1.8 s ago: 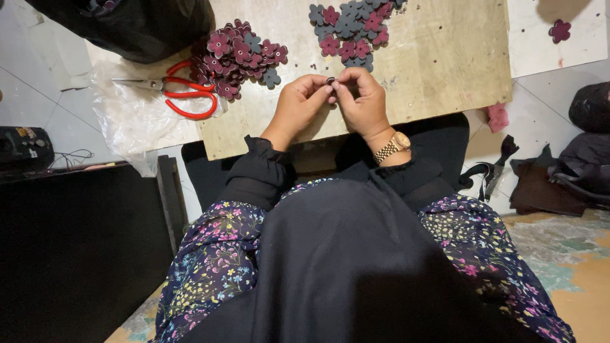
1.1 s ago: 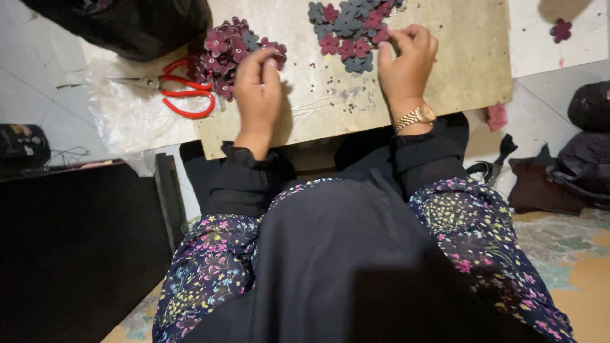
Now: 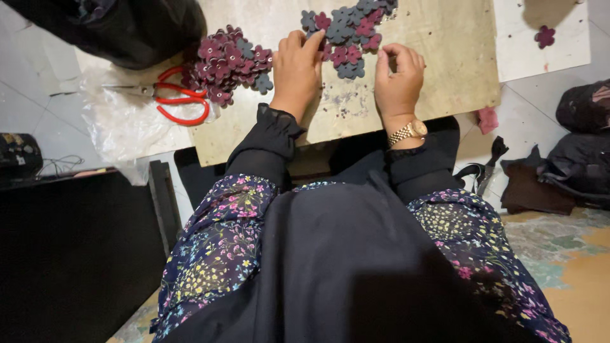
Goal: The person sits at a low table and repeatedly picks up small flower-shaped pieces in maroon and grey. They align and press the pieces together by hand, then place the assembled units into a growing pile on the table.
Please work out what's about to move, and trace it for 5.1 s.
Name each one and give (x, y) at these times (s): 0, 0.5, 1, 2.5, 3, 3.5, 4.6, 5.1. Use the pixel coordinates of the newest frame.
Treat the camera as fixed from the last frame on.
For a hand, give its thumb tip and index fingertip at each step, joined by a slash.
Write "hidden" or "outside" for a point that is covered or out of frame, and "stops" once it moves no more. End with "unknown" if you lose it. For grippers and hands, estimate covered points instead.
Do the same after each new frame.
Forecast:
maroon flower piece: (326, 51) (320, 64) (326, 78) (323, 84) (307, 83) (292, 78) (235, 99) (236, 98)
left hand: (320, 56)/(321, 32) (319, 69)/(315, 55) (324, 87)/(329, 84) (322, 91)/(326, 87) (305, 86)/(308, 80) (292, 81)/(296, 77) (240, 98)/(219, 86) (337, 65)/(332, 46)
right hand: (383, 53)/(386, 51) (364, 69)/(366, 67) (330, 87)/(332, 83) (330, 86)/(337, 80) (370, 59)/(378, 50) (383, 57)/(389, 60) (380, 52)/(383, 46) (369, 57)/(373, 54)

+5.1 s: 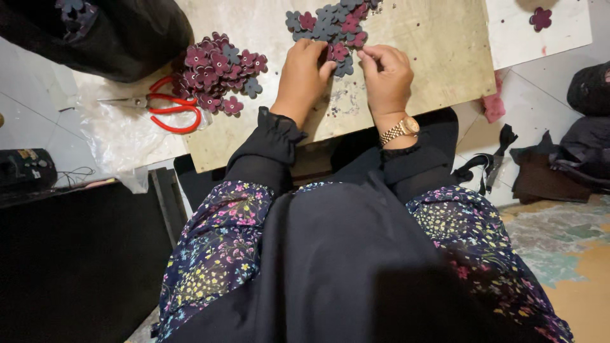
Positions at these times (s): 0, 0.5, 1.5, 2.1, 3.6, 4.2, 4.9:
maroon flower piece: (337, 51) (308, 70) (327, 69) (324, 74) (248, 85) hidden hidden
left hand: (331, 65)/(325, 46) (302, 58)/(308, 57) (321, 77)/(327, 72) (321, 82)/(327, 78) (244, 89)/(243, 83) (283, 87)/(276, 73) (333, 79)/(327, 68)
right hand: (363, 54)/(366, 51) (357, 58)/(360, 56) (331, 80)/(330, 73) (330, 82)/(331, 77) (384, 12)/outside (377, 22)/(381, 19) (352, 64)/(358, 64)

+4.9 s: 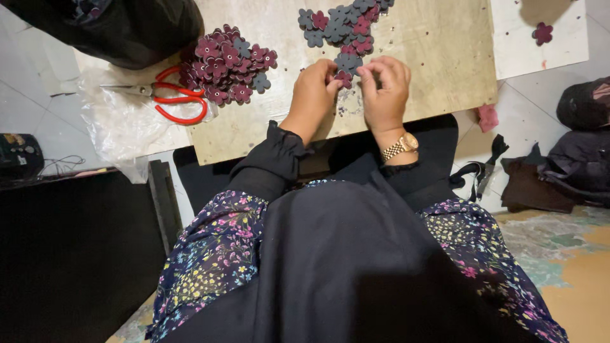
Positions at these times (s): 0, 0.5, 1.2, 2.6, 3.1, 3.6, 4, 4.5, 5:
maroon flower piece: (343, 79) (340, 77) (334, 85) (251, 85) stops
maroon flower piece: hidden hidden hidden (341, 64) (338, 68) (330, 72) (334, 71) (335, 77) (312, 71)
left hand: (341, 83)/(335, 73) (335, 81)/(330, 78) (331, 87)/(336, 85) (341, 78)/(343, 61) (329, 69)/(332, 61) (329, 77)/(333, 74) (331, 76)/(338, 77) (331, 80)/(339, 79) (308, 76)/(311, 69)
right hand: (361, 70)/(366, 71) (346, 81)/(350, 78) (338, 88)/(344, 82) (380, 50)/(383, 42) (385, 53)/(385, 48) (335, 85)/(333, 79) (339, 81)/(339, 77) (339, 83)/(342, 79) (379, 68)/(375, 56)

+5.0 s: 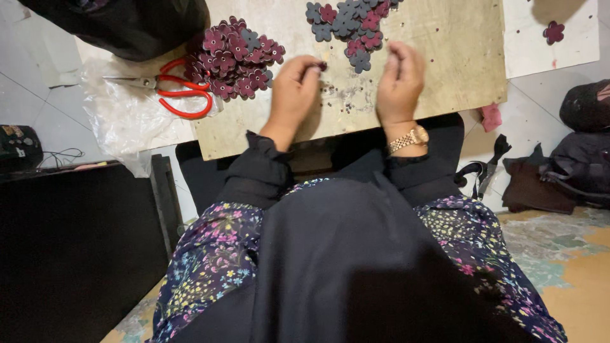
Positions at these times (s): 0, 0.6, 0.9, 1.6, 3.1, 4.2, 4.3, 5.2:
grey and maroon flower piece: (360, 61) (360, 61) (364, 61) (353, 76) (346, 69) (347, 74) (347, 74) (258, 52)
left hand: (316, 70)/(319, 64) (296, 62)/(288, 46) (367, 70)/(363, 55) (343, 79)/(351, 70) (342, 75)/(347, 69) (341, 78)/(346, 74) (342, 78)/(346, 73) (257, 60)/(254, 53)
right hand: (389, 63)/(385, 50) (387, 45)/(389, 36) (381, 48)/(387, 39) (374, 61)/(374, 57) (352, 77)/(352, 71) (352, 76)/(354, 70) (352, 76)/(354, 70) (403, 26)/(407, 25)

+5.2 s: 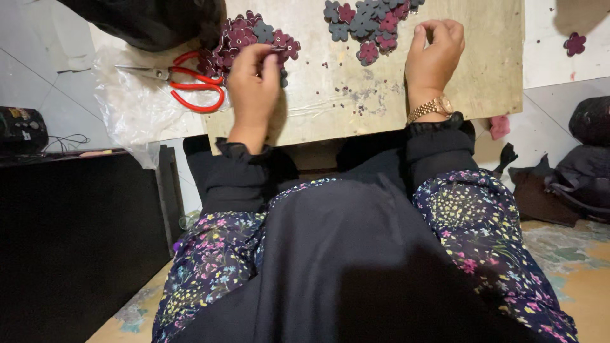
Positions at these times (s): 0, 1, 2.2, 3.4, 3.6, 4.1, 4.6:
maroon flower piece: (368, 52) (370, 55) (360, 68) (362, 71) (359, 74) hidden hidden
left hand: (271, 57)/(268, 49) (364, 57)/(357, 48) (351, 64)/(352, 64) (355, 76)/(363, 72) (355, 79)/(360, 72) (265, 51)/(256, 39) (369, 85)/(364, 63)
right hand: (419, 30)/(423, 29) (399, 54)/(401, 50) (368, 70)/(370, 68) (365, 77)/(371, 69) (367, 74)/(372, 69) (382, 59)/(396, 49) (391, 54)/(395, 53)

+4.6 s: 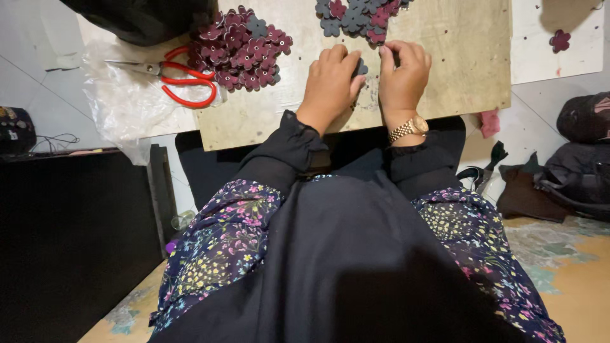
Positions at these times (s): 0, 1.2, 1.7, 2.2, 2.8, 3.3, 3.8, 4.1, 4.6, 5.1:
grey and maroon flower piece: (359, 68) (355, 65) (352, 63) (349, 63) (352, 63) (351, 63) (355, 67) (353, 72) (350, 83) (247, 45)
left hand: (362, 80)/(357, 58) (350, 69)/(351, 62) (347, 68)/(351, 65) (344, 67)/(348, 67) (346, 70)/(349, 69) (345, 69)/(349, 69) (346, 71)/(352, 69) (348, 76)/(353, 71) (346, 81)/(350, 77) (255, 47)/(249, 38)
right hand: (383, 49)/(387, 48) (379, 52)/(382, 51) (362, 66)/(366, 65) (350, 72)/(353, 67) (355, 73)/(356, 67) (354, 74)/(356, 70) (357, 72)/(362, 60) (358, 71)/(359, 67) (402, 26)/(418, 12) (404, 12)/(409, 13)

